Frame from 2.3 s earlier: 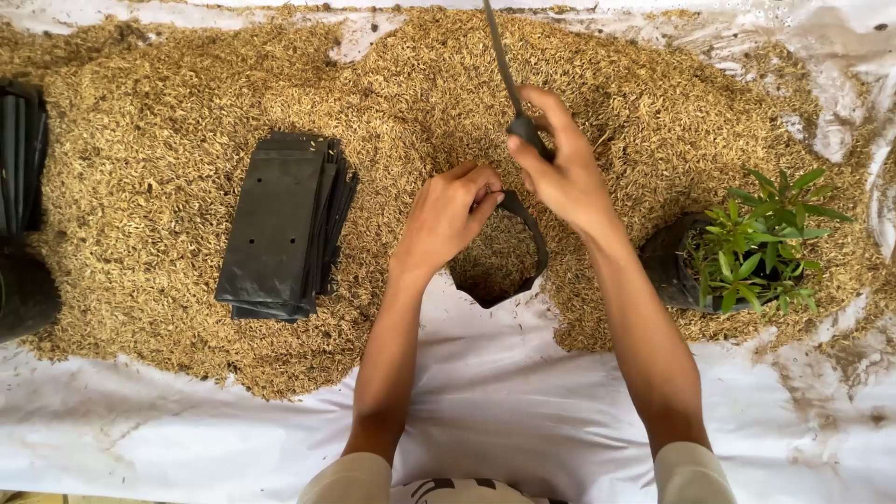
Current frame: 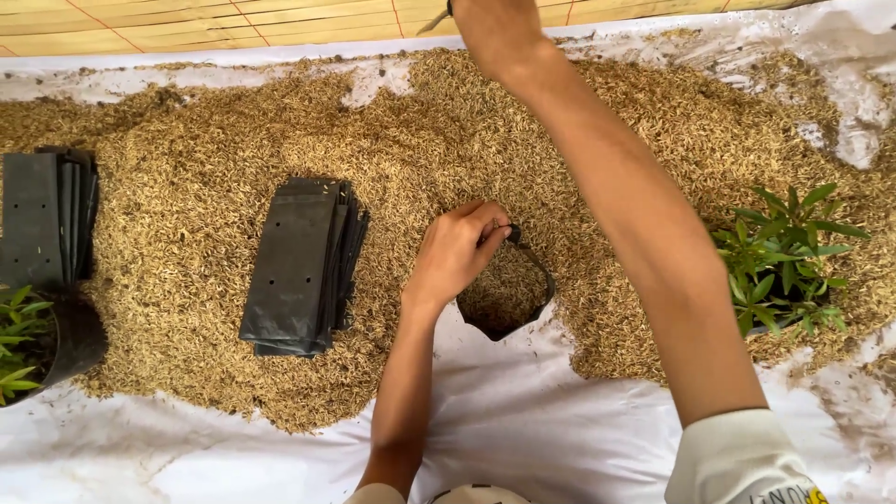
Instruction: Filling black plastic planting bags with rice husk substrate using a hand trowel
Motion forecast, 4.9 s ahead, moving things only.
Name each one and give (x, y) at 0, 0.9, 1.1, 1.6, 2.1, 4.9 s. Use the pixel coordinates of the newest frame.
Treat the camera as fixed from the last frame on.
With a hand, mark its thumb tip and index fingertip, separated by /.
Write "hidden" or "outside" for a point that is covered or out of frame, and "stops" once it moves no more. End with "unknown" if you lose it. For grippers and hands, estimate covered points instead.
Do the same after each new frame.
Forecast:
black hand trowel: hidden (464, 59) (466, 61) (504, 64) (489, 19) hidden

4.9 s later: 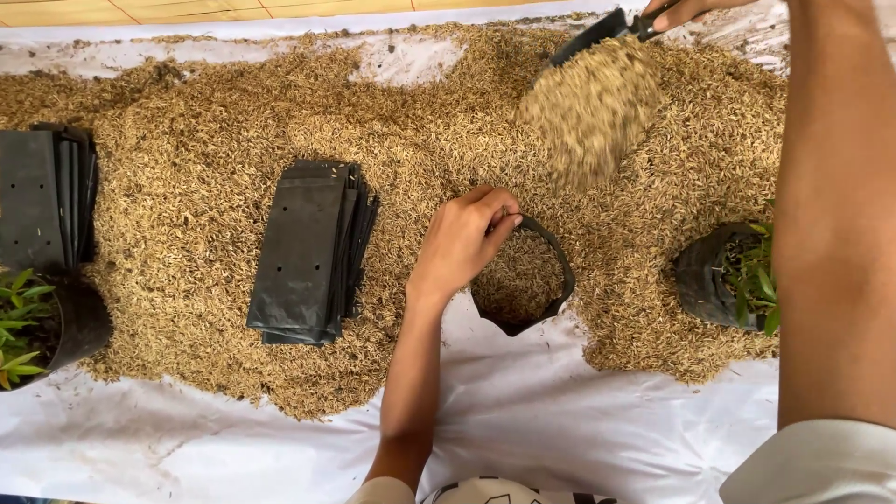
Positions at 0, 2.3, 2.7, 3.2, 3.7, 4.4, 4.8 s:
black hand trowel: hidden (562, 34) (547, 38) (548, 27) (549, 17) (473, 43) (428, 71)

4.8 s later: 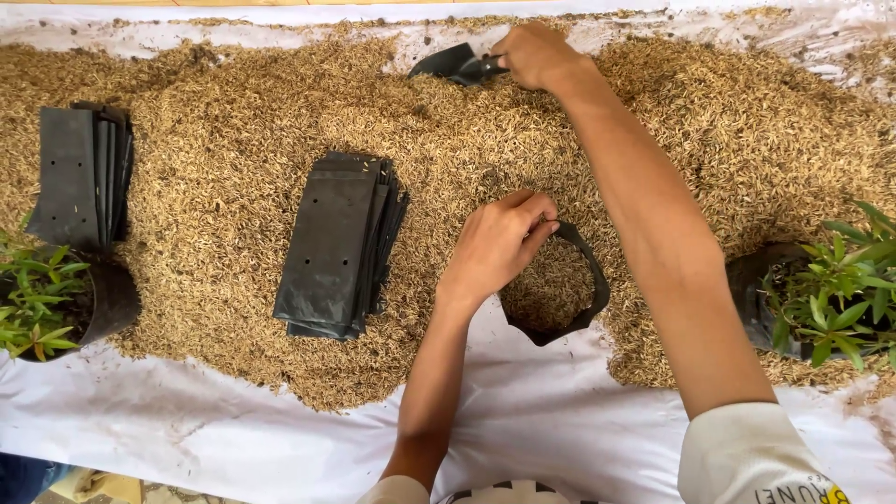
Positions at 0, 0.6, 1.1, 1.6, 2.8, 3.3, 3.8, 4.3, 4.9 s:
black hand trowel: (465, 64) (547, 45) (637, 77) (652, 214) (656, 156) (686, 230) (646, 250) (642, 245) (639, 245)
left hand: (550, 225)/(551, 222) (543, 219)/(547, 224) (532, 231)/(538, 224) (516, 217)/(525, 217) (531, 227)/(537, 213) (536, 230)/(547, 222) stops
right hand: (508, 72)/(495, 71) (584, 48)/(592, 39) (672, 94)/(684, 93) (705, 228)/(701, 214) (657, 234)/(657, 193) (634, 223)/(616, 240) (598, 240)/(599, 228) (595, 244)/(600, 222) (612, 253)/(598, 246)

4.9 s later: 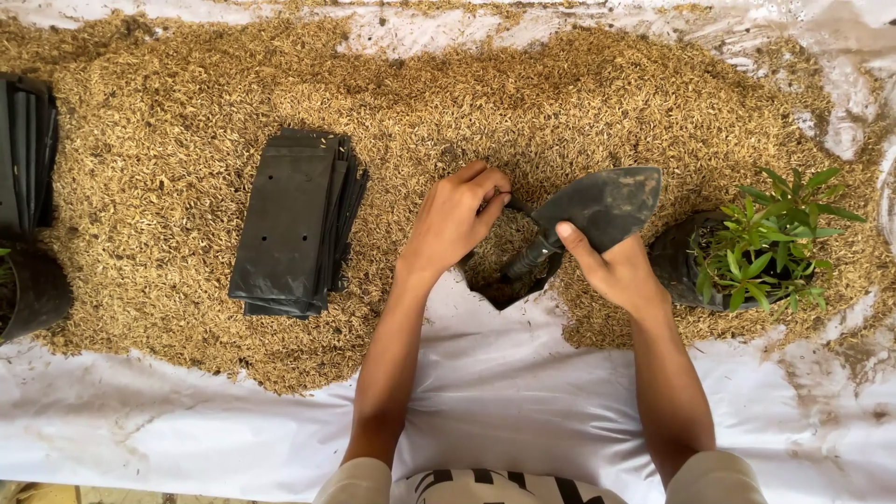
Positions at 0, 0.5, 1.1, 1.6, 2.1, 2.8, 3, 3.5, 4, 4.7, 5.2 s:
black hand trowel: (588, 218) (600, 218) (654, 121) (598, 161) (593, 159) (601, 169) (581, 154) (576, 152) (589, 174) (567, 218) (609, 168)
left hand: (499, 204)/(507, 198) (500, 205)/(505, 199) (499, 204)/(503, 201) (497, 203)/(502, 200) (494, 203)/(502, 198) (492, 209)/(500, 202) (491, 207)/(499, 201) (492, 208)/(500, 200) (484, 196)/(490, 198) (482, 191)/(485, 196) (483, 199)/(489, 197)
right hand: (565, 226)/(552, 221) (571, 217)/(569, 209) (653, 186)/(662, 171) (605, 206)/(621, 183) (602, 200)/(616, 176) (627, 200)/(637, 174) (598, 185)/(604, 158) (597, 177)/(600, 157) (626, 196)/(629, 171) (620, 224)/(622, 201) (656, 171)/(649, 173)

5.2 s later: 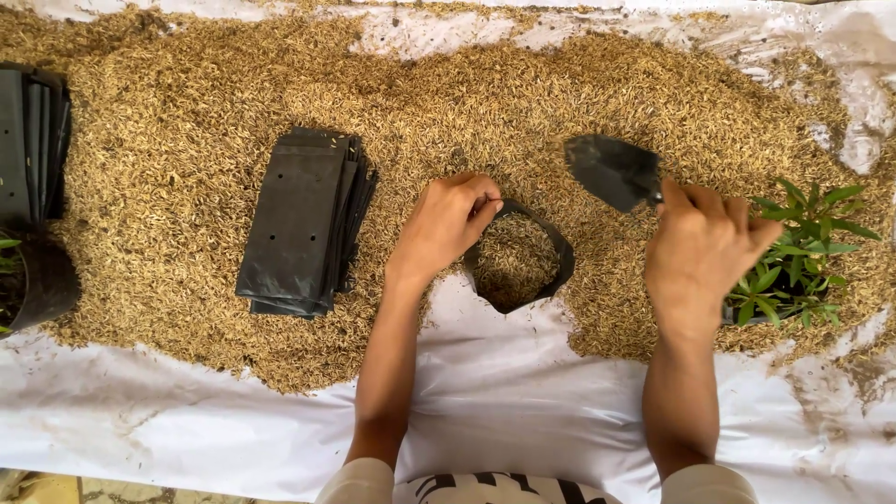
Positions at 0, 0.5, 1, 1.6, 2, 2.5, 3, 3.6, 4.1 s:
black hand trowel: (623, 176) (592, 163) (568, 160) (579, 162) (602, 179) (589, 242) (568, 245) (588, 165) (630, 137)
right hand: (671, 181)/(664, 183) (637, 182)/(626, 165) (606, 180)/(594, 162) (609, 183)/(609, 166) (632, 203)/(637, 178) (634, 262)/(627, 235) (601, 264)/(607, 252) (634, 201)/(663, 157) (615, 179)/(595, 171)

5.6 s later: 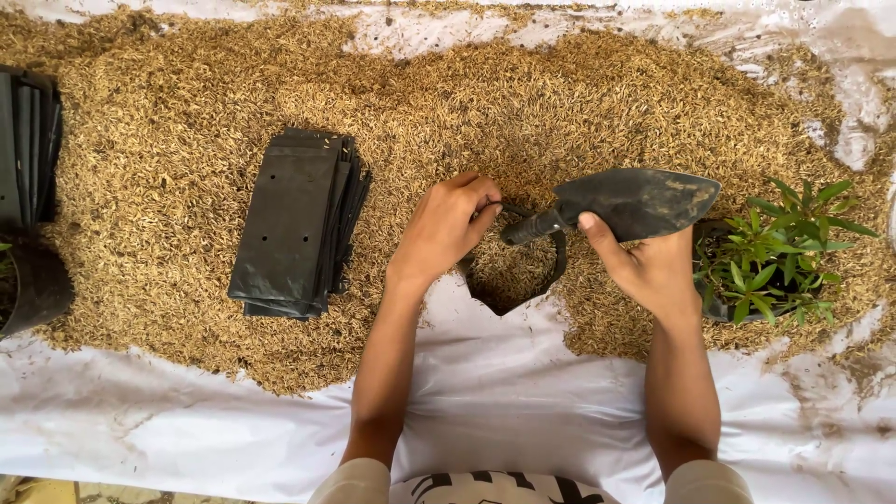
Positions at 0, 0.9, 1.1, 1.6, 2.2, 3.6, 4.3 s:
black hand trowel: (620, 207) (604, 221) (605, 216) (602, 215) (600, 201) (601, 196) (597, 215)
left hand: (490, 214)/(498, 205) (490, 211)/(496, 204) (492, 210)/(500, 203) (492, 209)/(498, 203) (467, 167)/(470, 159) (384, 178)/(399, 156) (285, 226)/(288, 207)
right hand: (583, 204)/(589, 218) (571, 228)/(570, 212) (575, 218)/(574, 207) (576, 214)/(574, 211) (588, 215)/(609, 252) (590, 212)/(610, 253) (582, 217)/(575, 216)

